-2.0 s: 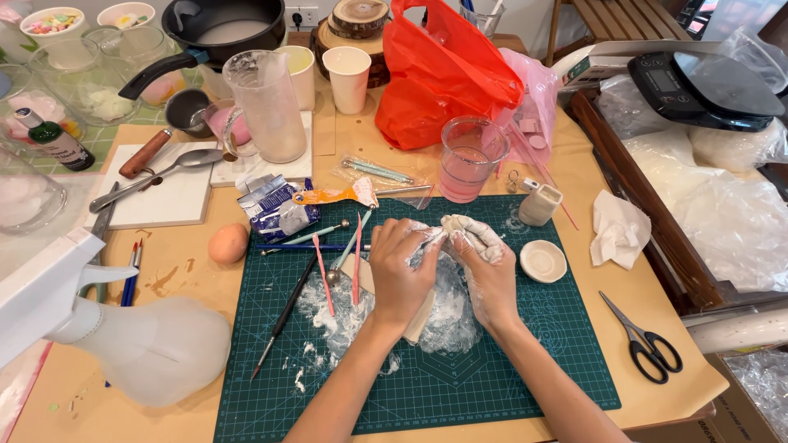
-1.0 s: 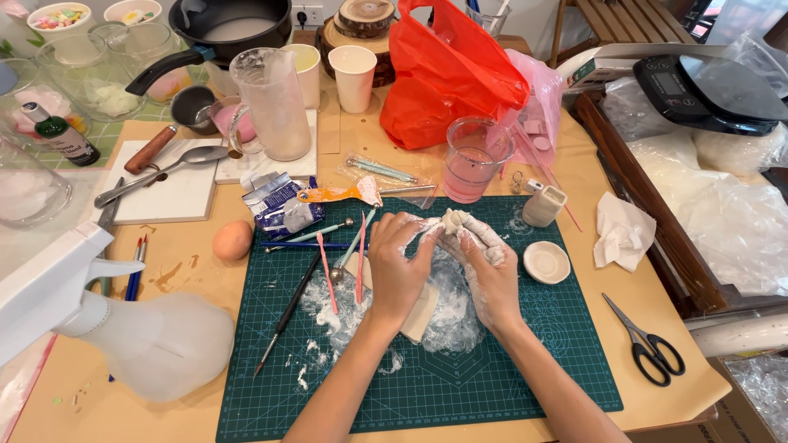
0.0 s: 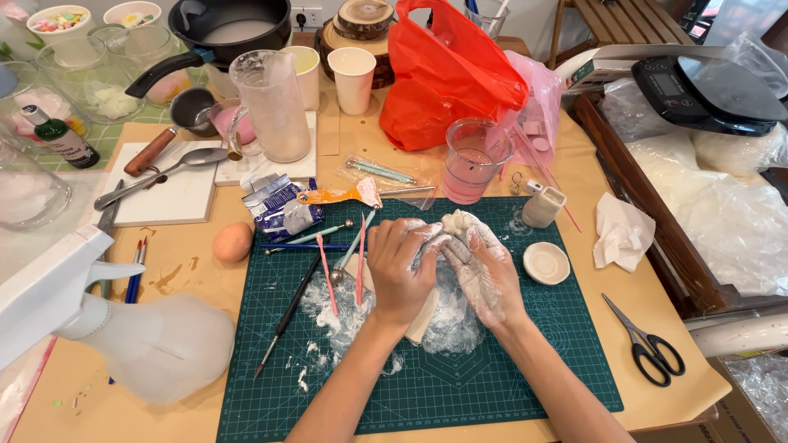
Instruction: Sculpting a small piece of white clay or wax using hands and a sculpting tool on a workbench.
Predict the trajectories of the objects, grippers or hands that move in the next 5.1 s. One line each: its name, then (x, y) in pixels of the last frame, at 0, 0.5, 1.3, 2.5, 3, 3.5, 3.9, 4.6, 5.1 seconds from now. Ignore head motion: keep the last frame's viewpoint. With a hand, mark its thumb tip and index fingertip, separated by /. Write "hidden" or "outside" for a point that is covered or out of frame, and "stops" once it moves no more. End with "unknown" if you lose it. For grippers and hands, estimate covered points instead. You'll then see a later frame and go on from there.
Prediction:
small white clay figure: (453, 224) (452, 225) (460, 223) (445, 237) (434, 233) (441, 235) stops
right hand: (475, 234)/(459, 218) (471, 237)/(459, 218) (477, 234)/(462, 220) (473, 233)/(456, 230) (457, 246)/(455, 230) (455, 248)/(454, 236) (456, 248)/(454, 235) (455, 250)/(457, 237) (458, 248)/(476, 241)

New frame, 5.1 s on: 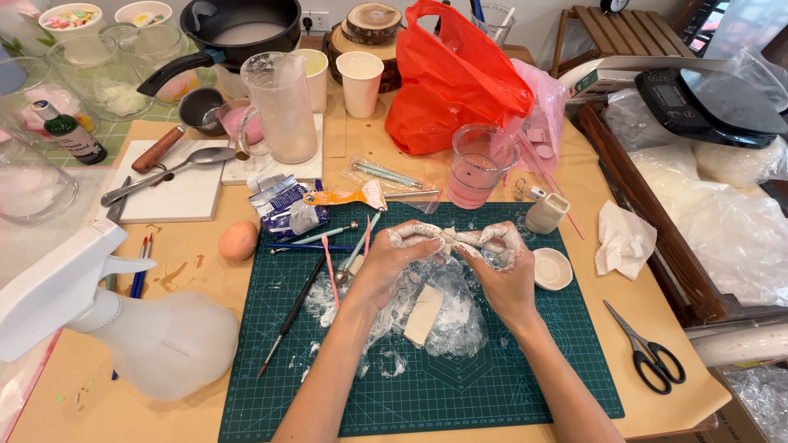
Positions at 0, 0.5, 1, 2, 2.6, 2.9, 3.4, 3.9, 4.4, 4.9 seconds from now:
right hand: (461, 250)/(480, 243) (460, 248)/(475, 240) (462, 246)/(481, 231) (477, 234)/(455, 226) (463, 244)/(444, 233) (465, 242)/(448, 227) (468, 241)/(451, 228) (464, 242)/(447, 230) (470, 237)/(454, 224) (463, 240)/(451, 226)

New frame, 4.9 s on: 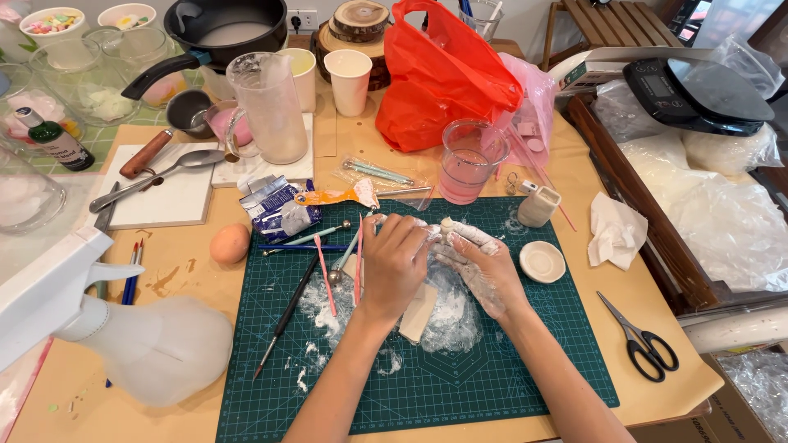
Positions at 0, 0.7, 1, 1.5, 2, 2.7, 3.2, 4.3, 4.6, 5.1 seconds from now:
small white clay figure: (445, 229) (444, 229) (446, 228) (446, 230) (440, 233) (469, 207) (471, 212) stops
left hand: (431, 239)/(430, 230) (425, 238)/(430, 235) (424, 238)/(427, 230) (445, 243)/(429, 222) (445, 246)/(435, 230) (479, 218)/(473, 206) (480, 223)/(472, 212) (480, 228)/(471, 207) (473, 221)/(471, 198) (474, 223)/(471, 207)
right hand: (456, 238)/(444, 224) (455, 239)/(441, 227) (457, 236)/(444, 226) (455, 238)/(445, 223) (470, 237)/(447, 235) (478, 249)/(481, 234) (553, 293)/(579, 251) (543, 300)/(571, 254) stops

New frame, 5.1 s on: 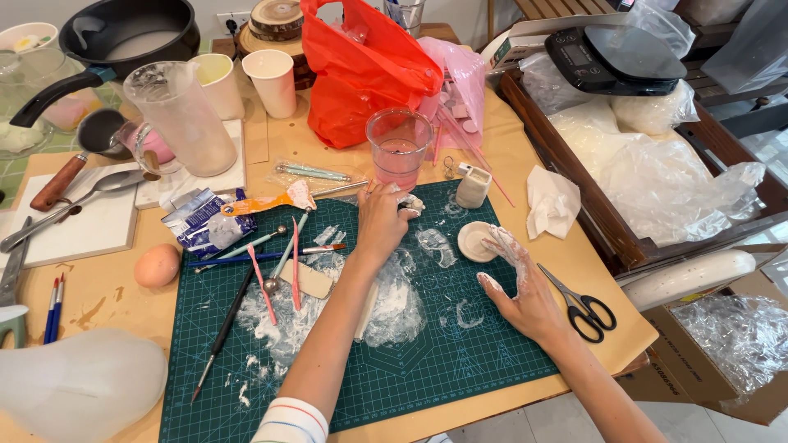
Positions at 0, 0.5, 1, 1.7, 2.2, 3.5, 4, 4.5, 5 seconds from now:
left hand: (416, 213)/(411, 198) (401, 214)/(401, 199) (399, 212)/(397, 198) (396, 211)/(399, 199) (394, 212)/(398, 201) (404, 214)/(398, 203) (400, 209)/(402, 198) (394, 210)/(384, 204) (387, 223)/(389, 211)
right hand: (481, 280)/(501, 233) (461, 230)/(459, 211) (424, 218)/(429, 199) (420, 211)/(417, 199) (419, 209)/(417, 199) (419, 217)/(420, 204) (422, 207)/(410, 194) (421, 204)/(409, 190) (413, 215)/(401, 201)

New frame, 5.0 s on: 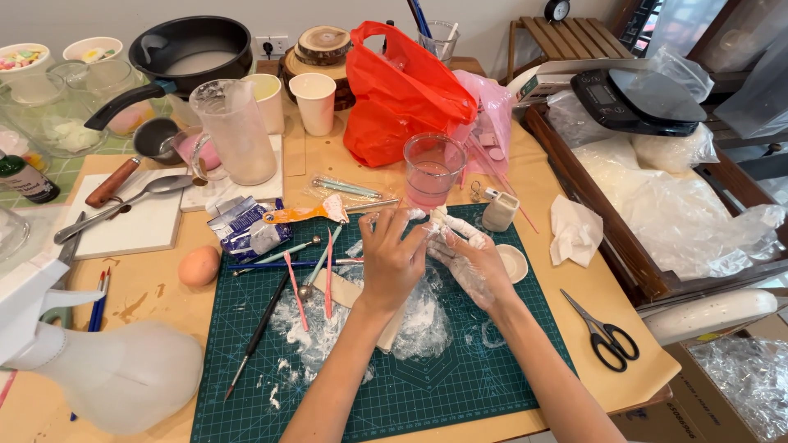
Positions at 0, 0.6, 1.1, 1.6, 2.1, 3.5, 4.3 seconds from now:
right hand: (447, 231)/(435, 218) (447, 236)/(443, 217) (450, 235)/(450, 217) (446, 241)/(450, 220) (452, 239)/(440, 222) (449, 245)/(431, 236) (449, 242)/(437, 224)

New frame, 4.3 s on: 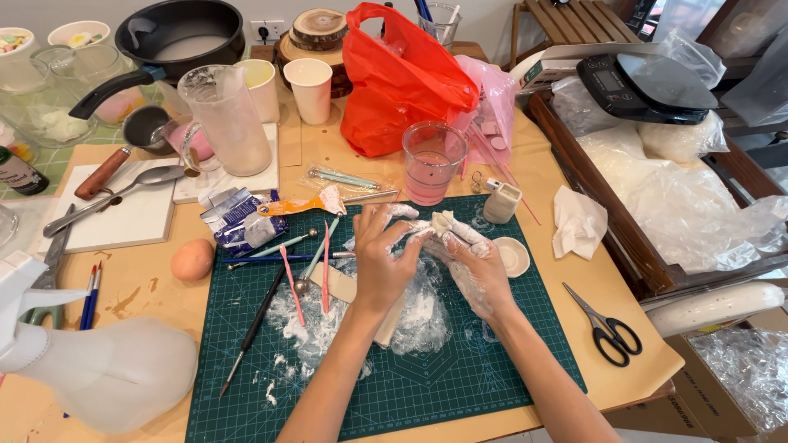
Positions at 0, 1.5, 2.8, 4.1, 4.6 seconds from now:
small white clay figure: (442, 224) (433, 231) (437, 231) (429, 242) (428, 245)
pink sculpting tool: (325, 266) (325, 266) (325, 266) (399, 244) (400, 244)
left hand: (424, 235)/(419, 226) (426, 242)/(420, 197) (293, 267)/(280, 253) (380, 254)/(388, 246) (378, 255)/(393, 247)
right hand: (448, 235)/(435, 217) (443, 245)/(430, 229) (458, 230)/(434, 227) (432, 256)/(423, 241) (428, 260)/(422, 245)

